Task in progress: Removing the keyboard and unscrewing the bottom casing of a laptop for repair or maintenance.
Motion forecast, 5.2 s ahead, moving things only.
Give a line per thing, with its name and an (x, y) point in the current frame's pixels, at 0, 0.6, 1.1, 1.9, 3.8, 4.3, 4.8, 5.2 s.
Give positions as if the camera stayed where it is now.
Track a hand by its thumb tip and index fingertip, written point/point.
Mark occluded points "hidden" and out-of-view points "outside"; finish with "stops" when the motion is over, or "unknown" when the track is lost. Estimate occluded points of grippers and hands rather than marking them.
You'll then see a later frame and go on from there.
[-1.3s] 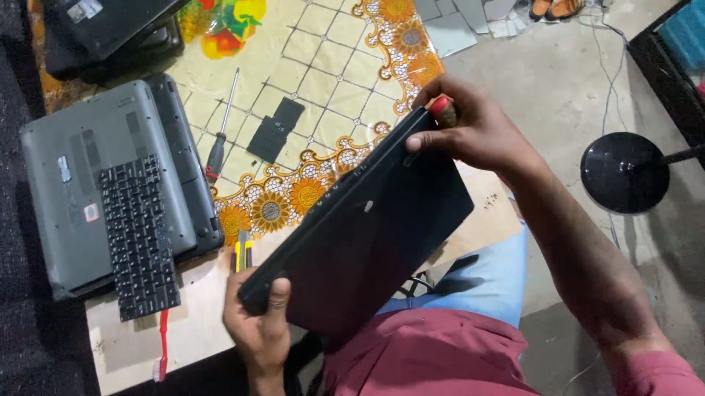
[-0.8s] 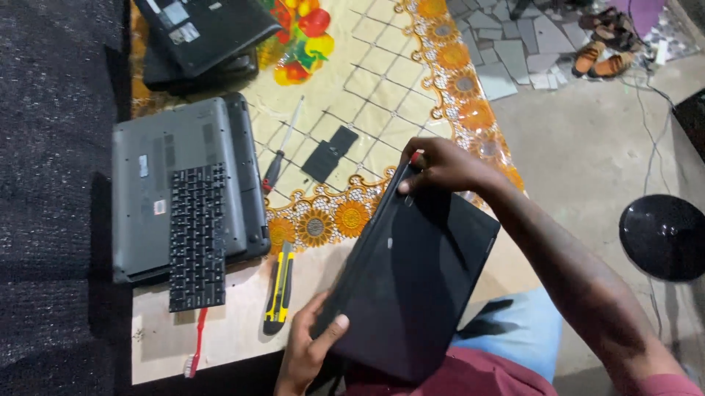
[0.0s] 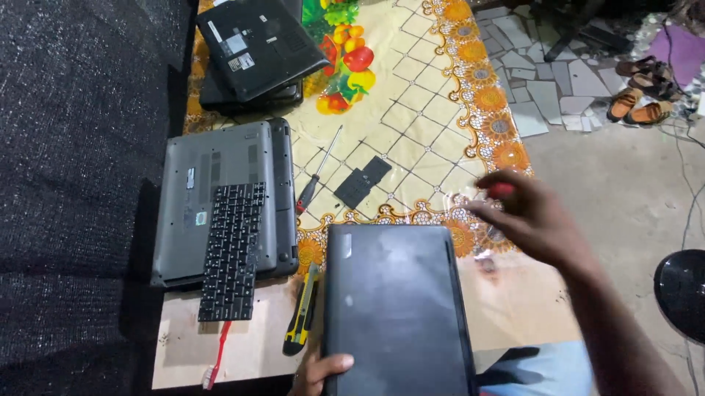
black Acer laptop: (397, 314) (393, 177) (407, 78) (395, 60) (395, 69) stops
red screwdriver with red shaft: (501, 191) (596, 336) (592, 331) hidden (589, 334) (541, 308) (460, 207) (334, 178)
left hand: (344, 360)/(340, 325) (376, 213)/(371, 195) (415, 106)/(414, 109) (418, 66)/(417, 78) unknown
right hand: (467, 211)/(474, 194) (529, 279)/(532, 269) (531, 277)/(531, 271) (528, 283)/(529, 282) (526, 280)/(530, 269) (471, 285)/(468, 259) (416, 240)/(392, 229) (325, 224)/(308, 223)

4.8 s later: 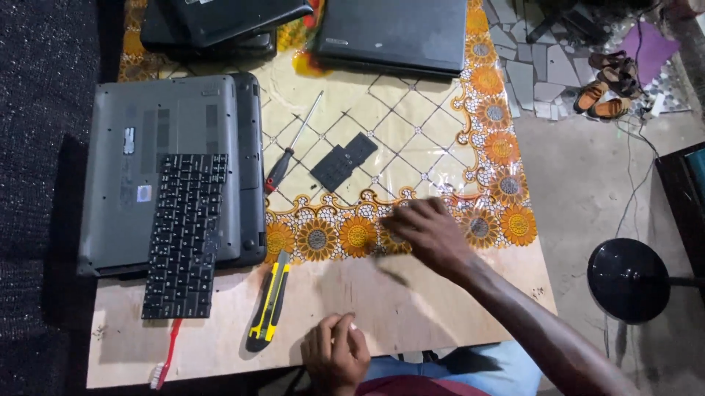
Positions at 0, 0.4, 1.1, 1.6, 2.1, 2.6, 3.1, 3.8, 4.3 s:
black Acer laptop: (393, 30) (393, 30) (385, 29) (399, 46) (412, 62) (495, 133) (438, 307) (433, 302) (435, 294)
red screwdriver with red shaft: (454, 199) (316, 154) (296, 168) stops
left hand: (348, 324)/(353, 315) (335, 326)/(345, 314) (354, 335)/(355, 320) (334, 322)/(344, 308) (334, 325)/(342, 312) (347, 333)/(347, 323) (382, 387)/(339, 321) (381, 376)/(340, 317) (388, 372)/(345, 323)
right hand: (405, 231)/(381, 218) (304, 207)/(285, 205) (423, 63)/(449, 44) (447, 43)/(456, 46) (429, 56)/(443, 38) (585, 173)/(576, 161) (524, 328)/(516, 332) (514, 329)/(504, 332) (508, 329)/(526, 336)

